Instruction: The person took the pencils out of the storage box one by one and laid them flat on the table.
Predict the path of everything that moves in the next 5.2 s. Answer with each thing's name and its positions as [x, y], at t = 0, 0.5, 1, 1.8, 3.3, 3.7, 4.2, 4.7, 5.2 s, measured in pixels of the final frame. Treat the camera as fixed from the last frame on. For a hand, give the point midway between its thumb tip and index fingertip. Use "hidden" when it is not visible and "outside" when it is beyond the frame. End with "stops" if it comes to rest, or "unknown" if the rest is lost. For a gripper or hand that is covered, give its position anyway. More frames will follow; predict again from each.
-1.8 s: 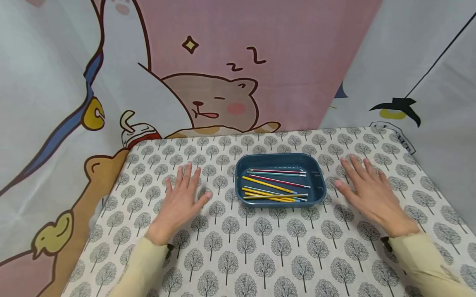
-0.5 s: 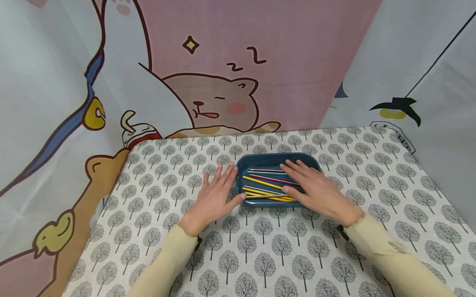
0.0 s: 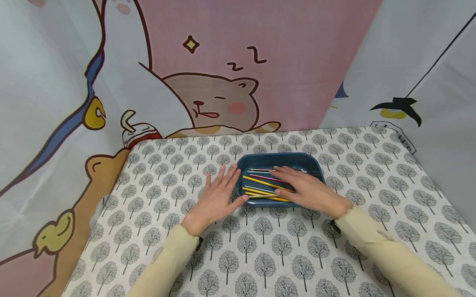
yellow pencil: [274, 196] [274, 196] [274, 196] [271, 196] [287, 178] [306, 173] [328, 170] [343, 170] [350, 169]
right hand: [278, 182] [272, 191] [271, 196] [272, 200] [288, 181] [307, 175] [330, 172] [344, 171] [352, 170]

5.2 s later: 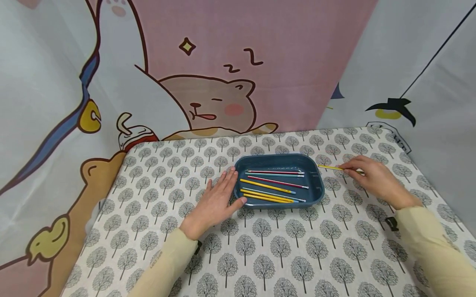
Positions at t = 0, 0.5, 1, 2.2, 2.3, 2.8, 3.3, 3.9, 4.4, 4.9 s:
right hand: [349, 171] [346, 174] [342, 176] [340, 178] [340, 178] [335, 166] [314, 162] [289, 168] [278, 166] [270, 166]

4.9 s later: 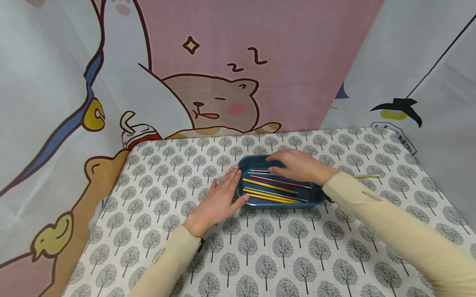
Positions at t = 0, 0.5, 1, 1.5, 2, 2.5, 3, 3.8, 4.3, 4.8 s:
red pencil: [277, 172] [277, 172] [277, 172] [277, 173] [277, 175] [277, 177] [279, 173] [283, 162] [297, 159] [316, 162]
right hand: [273, 166] [270, 168] [269, 173] [268, 174] [269, 177] [270, 179] [268, 173] [272, 164] [285, 161] [306, 163]

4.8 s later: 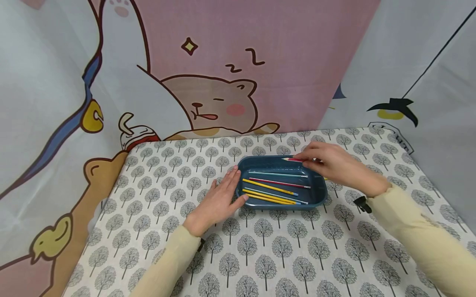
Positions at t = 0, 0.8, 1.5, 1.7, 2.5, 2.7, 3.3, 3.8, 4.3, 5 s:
red pencil: [314, 161] [345, 169] [358, 177] [358, 180] [353, 184] stops
right hand: [304, 162] [334, 171] [349, 180] [349, 183] [340, 185] [339, 185] [337, 186] [337, 185] [339, 186] [329, 166]

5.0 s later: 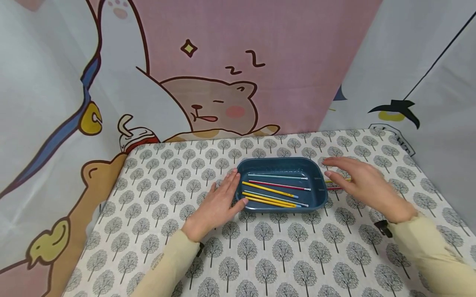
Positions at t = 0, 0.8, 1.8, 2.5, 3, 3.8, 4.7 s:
right hand: [330, 169] [293, 160] [262, 166] [265, 172] [266, 177] [271, 179] [272, 183]

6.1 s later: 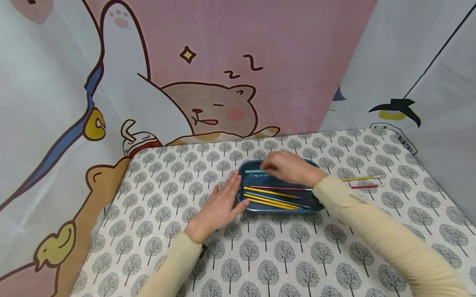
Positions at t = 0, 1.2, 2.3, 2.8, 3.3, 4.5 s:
light teal pencil: [275, 172] [296, 163] [328, 169] [345, 175] [356, 182] [355, 193]
right hand: [269, 171] [293, 163] [326, 170] [343, 175] [354, 183] [354, 195]

